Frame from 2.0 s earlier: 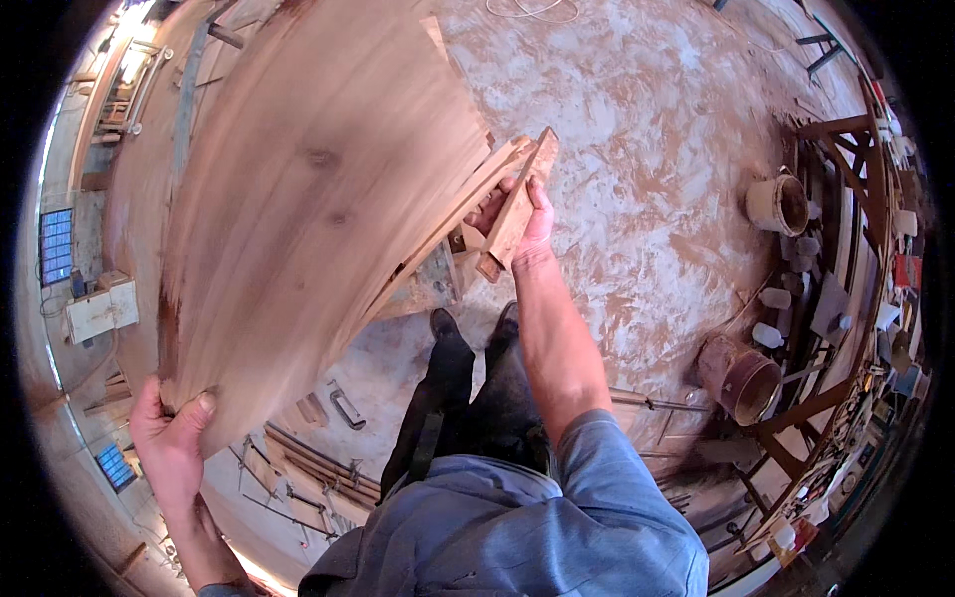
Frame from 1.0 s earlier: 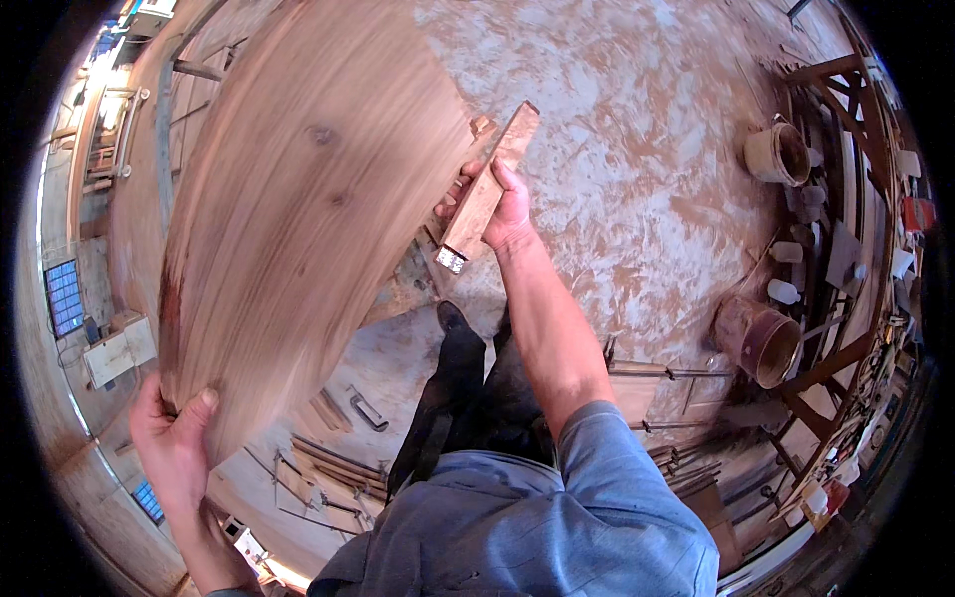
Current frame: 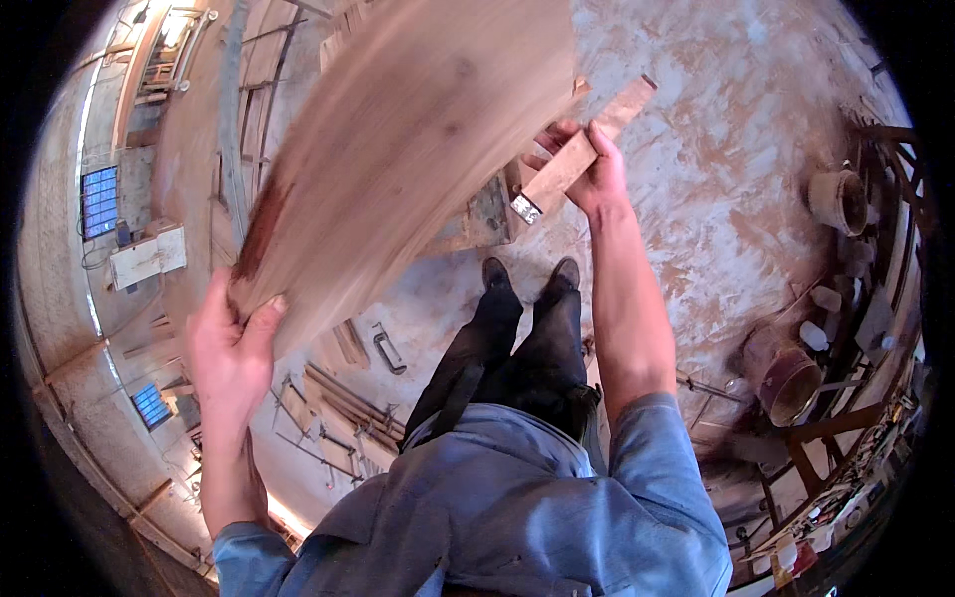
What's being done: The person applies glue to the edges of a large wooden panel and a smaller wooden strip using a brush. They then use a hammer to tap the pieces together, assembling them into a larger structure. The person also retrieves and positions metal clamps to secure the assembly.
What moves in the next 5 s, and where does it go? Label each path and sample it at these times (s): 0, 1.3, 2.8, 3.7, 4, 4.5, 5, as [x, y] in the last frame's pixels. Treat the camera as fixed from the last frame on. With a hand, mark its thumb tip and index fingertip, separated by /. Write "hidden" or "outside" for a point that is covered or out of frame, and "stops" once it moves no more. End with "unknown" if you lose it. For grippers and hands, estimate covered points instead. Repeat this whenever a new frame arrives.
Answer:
large wooden panel: [410, 157] [349, 224] [337, 233] [318, 264] [303, 339] [309, 299] [305, 340]
short wooden batten with tenons: [582, 149] hidden hidden [123, 213] [277, 282] [347, 282] [344, 290]
long grooved wooden rail: hidden hidden hidden hidden [271, 305] [267, 266] [267, 311]
claw hammer: [301, 246] [301, 246] [301, 246] [301, 246] [301, 246] [301, 246] [391, 216]
left hand: [273, 296]/[253, 270] [309, 269]/[288, 264] [314, 273]/[288, 264] [304, 282]/[296, 270] [329, 301]/[311, 277] [343, 331]/[318, 262] [349, 342]/[323, 271]

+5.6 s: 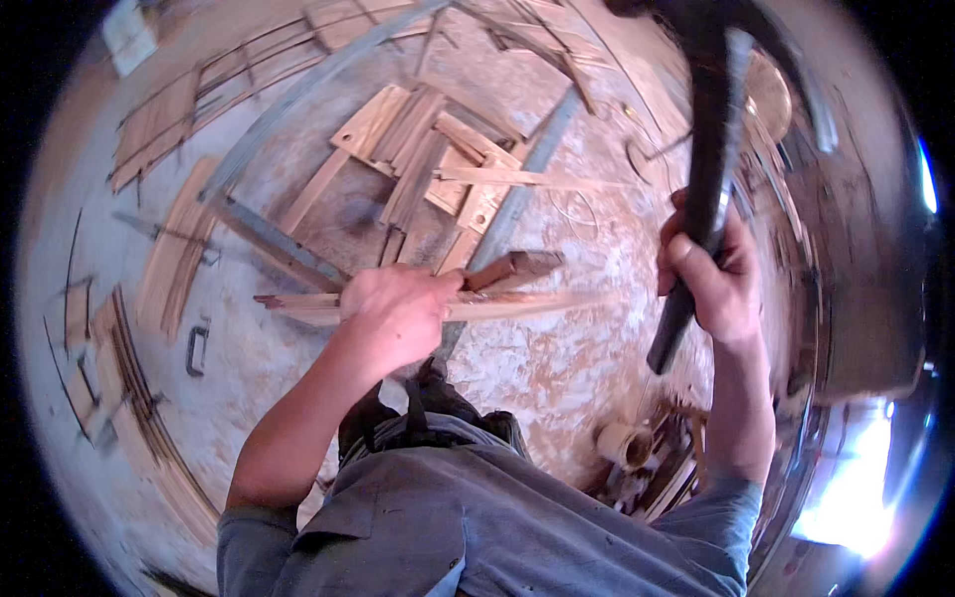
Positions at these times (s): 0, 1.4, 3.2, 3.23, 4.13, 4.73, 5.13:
large wooden panel: [463, 309] [463, 318] [499, 299] [498, 296] [416, 282] [434, 283] [441, 283]
short wooden batten with tenons: [500, 272] [469, 290] [469, 296] [467, 295] hidden hidden hidden
long grooved wooden rail: [515, 178] [515, 178] [524, 189] [518, 189] [485, 201] [500, 210] [501, 216]
claw hammer: [713, 149] [560, 341] [582, 334] [583, 322] [577, 249] [572, 248] [570, 280]
left hand: [433, 308]/[443, 290] [429, 314]/[438, 277] [478, 200]/[475, 191] [476, 203]/[473, 195] [385, 220]/[378, 206] [385, 232]/[383, 187] [377, 247]/[402, 182]
right hand: [668, 248]/[667, 222] [580, 408]/[598, 393] [514, 328]/[539, 311] [515, 325]/[539, 307] [521, 261]/[553, 236] [515, 261]/[543, 240] [510, 282]/[535, 268]

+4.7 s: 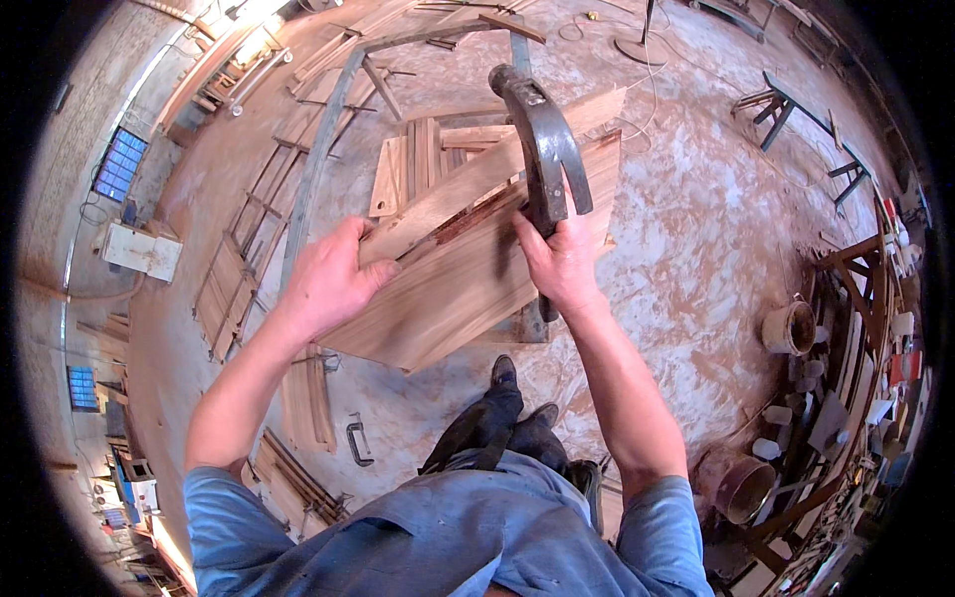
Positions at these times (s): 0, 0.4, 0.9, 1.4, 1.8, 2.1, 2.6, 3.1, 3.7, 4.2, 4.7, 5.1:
large wooden panel: [455, 284] [464, 279] [476, 279] [479, 284] [483, 285] [480, 286] [484, 286] [488, 288] [493, 239] [467, 272] [493, 308] [494, 309]
long grooved wooden rail: hidden hidden hidden hidden hidden hidden hidden hidden [537, 307] [523, 338] [543, 373] [544, 381]
long grooved wooden rail: [463, 187] [475, 193] [468, 214] [465, 230] [470, 240] [472, 241] [473, 250] [494, 252] [517, 159] [454, 177] [459, 223] [463, 226]
claw hammer: [546, 172] [571, 200] [573, 167] [508, 143] [518, 161] [514, 148] [528, 187] [533, 194] [623, 402] [635, 448] [660, 402] [668, 361]
left hand: [388, 269]/[368, 236] [393, 283]/[377, 222] [396, 283]/[378, 228] [400, 285]/[380, 233] [405, 289]/[385, 238] [404, 289]/[385, 239] [406, 292]/[388, 246] [406, 297]/[390, 247] [397, 217]/[363, 219] [380, 207]/[367, 223] [409, 255]/[404, 273] [408, 259]/[402, 267]
right hand: [519, 218]/[530, 183] [532, 239]/[546, 212] [596, 239]/[610, 214] [564, 197]/[589, 188] [565, 210]/[596, 197] [563, 221]/[595, 213] [570, 224]/[607, 217] [573, 238]/[605, 231] [620, 422]/[626, 430] [629, 458]/[629, 471] [655, 409]/[653, 429] [664, 367]/[661, 386]

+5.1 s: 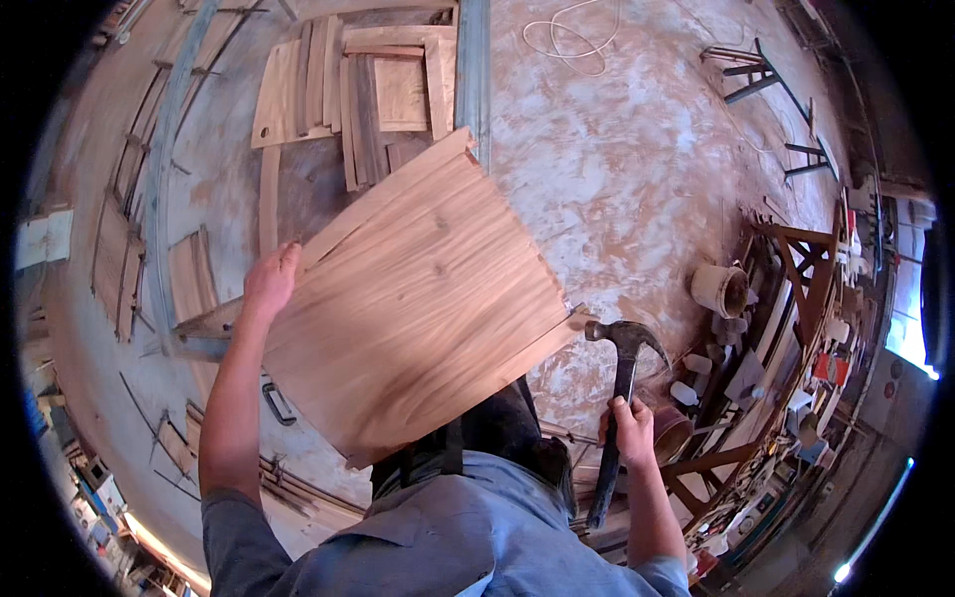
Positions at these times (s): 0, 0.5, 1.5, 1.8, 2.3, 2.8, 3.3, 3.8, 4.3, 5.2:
large wooden panel: [410, 298] [417, 291] [400, 305] [405, 298] [394, 308] [387, 303] [396, 334] [397, 314] [421, 305] [386, 314]
long grooved wooden rail: [477, 391] [491, 380] [467, 386] [465, 381] [456, 400] [470, 397] [478, 399] [479, 382] [500, 384] [440, 385]
long grooved wooden rail: [366, 206] [353, 206] [336, 219] [329, 221] [320, 237] [326, 239] [325, 260] [328, 244] [356, 235] [315, 247]
claw hammer: [622, 388] [653, 352] [635, 301] [561, 329] [515, 331] [481, 307] [430, 299] [388, 292] [381, 298] [373, 359]
left hand: [293, 245]/[288, 247] [423, 344]/[390, 306] [518, 361]/[503, 326] [505, 374]/[489, 344] [474, 403]/[455, 378] [331, 400]/[301, 391] [327, 406]/[337, 401] [323, 403]/[329, 399] [340, 400]/[346, 394] [301, 422]/[282, 417]
right hand: [617, 396]/[611, 414] [653, 353]/[647, 368] [654, 303]/[645, 315] [589, 318]/[592, 320] [546, 346]/[553, 339] [498, 339]/[510, 325] [438, 338]/[452, 315] [410, 334]/[426, 311] [407, 333]/[419, 309] [671, 250]/[666, 246]

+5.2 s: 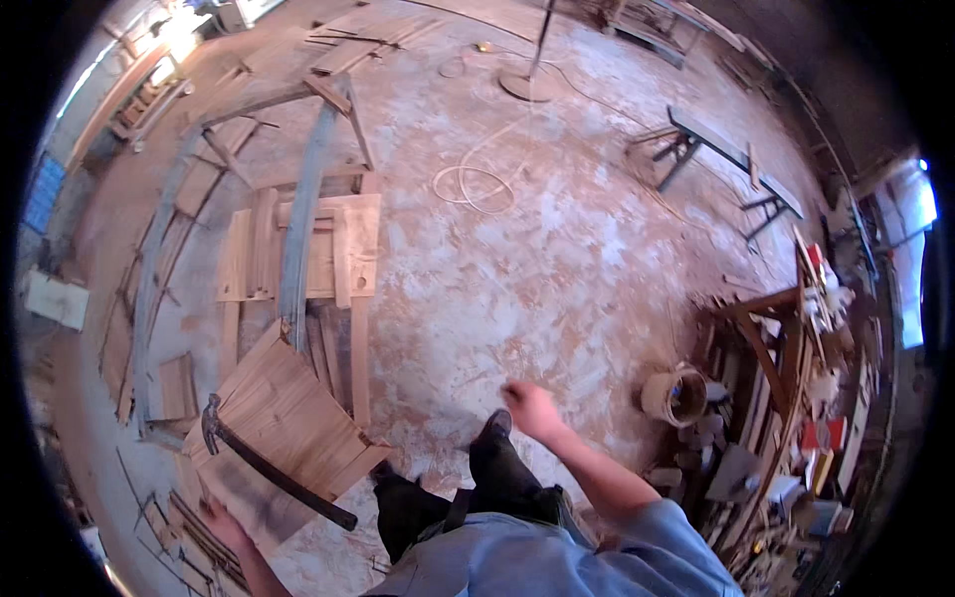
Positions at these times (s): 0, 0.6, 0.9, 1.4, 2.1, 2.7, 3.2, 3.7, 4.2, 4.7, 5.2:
pair of short wooden strips: hidden hidden hidden [774, 536] [776, 544] [797, 464] [781, 473] [787, 477] [792, 480] [792, 487] [790, 491]
thin glue brush: hidden hidden [777, 504] [777, 504] [777, 504] [777, 504] [779, 501] [774, 505] [777, 510] [796, 513] [805, 512]
left hand: [210, 495]/[203, 490] [408, 340]/[401, 334] [466, 264]/[460, 266] [511, 313]/[502, 321] [741, 436]/[740, 425] [769, 464]/[766, 456] [757, 473]/[758, 457] [764, 476]/[761, 468] [770, 477]/[764, 472] [771, 484]/[763, 477] [765, 489]/[762, 478]
right hand: [506, 394]/[507, 389] [645, 498]/[636, 507] [613, 534]/[598, 539] [724, 546]/[718, 554] [748, 540]/[743, 536] [771, 524]/[766, 522] [777, 505]/[774, 503] [775, 507]/[770, 505] [779, 520]/[776, 518] [798, 523]/[794, 522] [805, 514]/[800, 515]

